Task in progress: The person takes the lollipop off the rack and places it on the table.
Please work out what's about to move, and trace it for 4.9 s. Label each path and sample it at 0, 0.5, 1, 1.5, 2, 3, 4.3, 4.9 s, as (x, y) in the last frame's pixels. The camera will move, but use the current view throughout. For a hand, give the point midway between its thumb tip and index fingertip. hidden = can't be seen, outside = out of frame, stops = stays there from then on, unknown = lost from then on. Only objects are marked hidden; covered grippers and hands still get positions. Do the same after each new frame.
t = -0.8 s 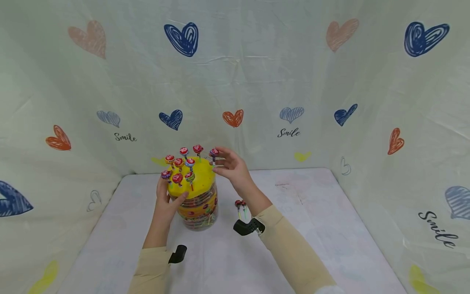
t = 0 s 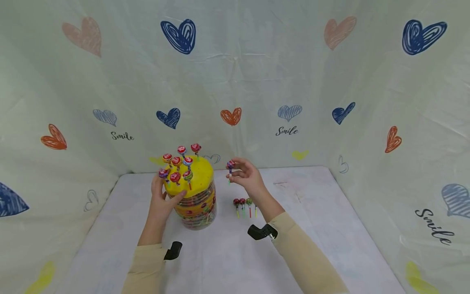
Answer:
purple lollipop with green stick: (231, 167) (241, 176) (252, 187) (259, 197) (262, 202) stops
right hand: (227, 169) (239, 178) (250, 189) (258, 199) (261, 204) (261, 204) (259, 201) (238, 189)

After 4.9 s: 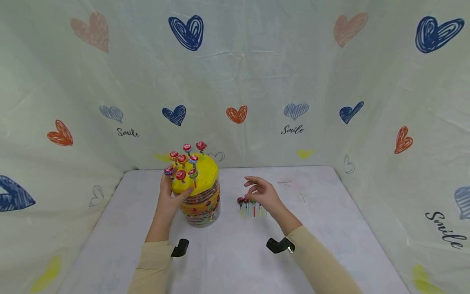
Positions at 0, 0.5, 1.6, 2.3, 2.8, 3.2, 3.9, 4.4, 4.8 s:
blue lollipop with yellow stick: (193, 161) (193, 161) (193, 163) (194, 161) (210, 156) (226, 173) (238, 208) (244, 214) (247, 218)
right hand: (243, 188) (222, 182) (194, 169) (194, 167) (210, 163) (225, 178) (236, 210) (241, 217) (243, 220)

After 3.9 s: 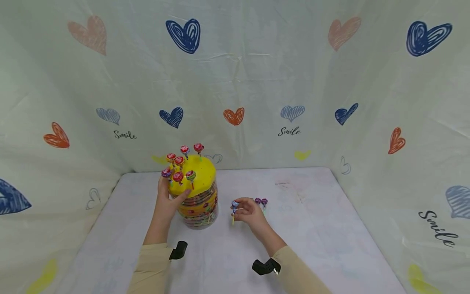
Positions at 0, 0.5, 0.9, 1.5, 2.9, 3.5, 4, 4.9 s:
blue lollipop with yellow stick: (234, 208) (241, 215) (243, 219) (242, 223) stops
right hand: (232, 210) (238, 218) (240, 221) (238, 226) (237, 223) (229, 198) (214, 175) (196, 158)

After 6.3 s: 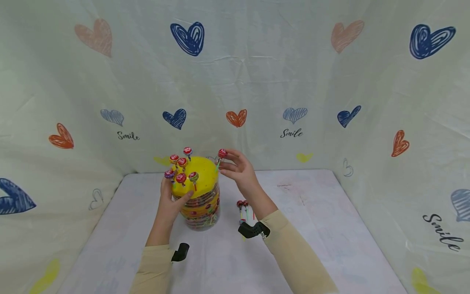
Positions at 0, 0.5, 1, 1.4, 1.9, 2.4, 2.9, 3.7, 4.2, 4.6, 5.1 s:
red lollipop with green stick: (222, 155) (232, 172) (239, 189) (246, 203) (249, 216) (250, 221) stops
right hand: (220, 160) (231, 175) (237, 192) (244, 206) (248, 217) (247, 223) (247, 224) (246, 225) (248, 220) (238, 198) (220, 178)

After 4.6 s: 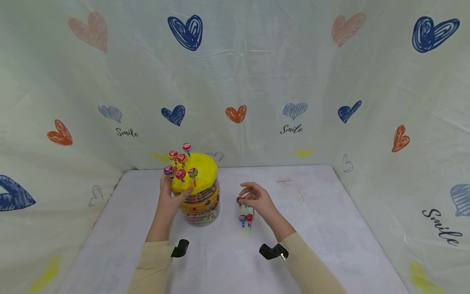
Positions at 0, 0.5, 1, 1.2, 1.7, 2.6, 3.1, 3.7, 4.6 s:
pink and blue lollipop: (187, 148) (187, 148) (187, 148) (187, 148) (186, 149) (198, 144) (220, 155) (239, 176) (253, 202)
right hand: (238, 195) (219, 175) (201, 159) (195, 155) (186, 155) (197, 150) (218, 161) (238, 180) (252, 206)

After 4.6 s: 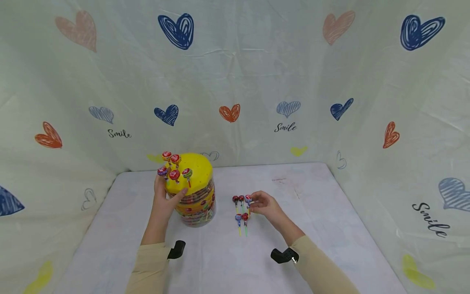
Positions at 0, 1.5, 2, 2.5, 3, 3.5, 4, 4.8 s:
pink and blue lollipop: (248, 201) (253, 217) (252, 218) (252, 218) (252, 218) (252, 218) (252, 218) hidden
right hand: (247, 205) (251, 219) (249, 219) (247, 221) (248, 213) (236, 190) (212, 175) (187, 177)

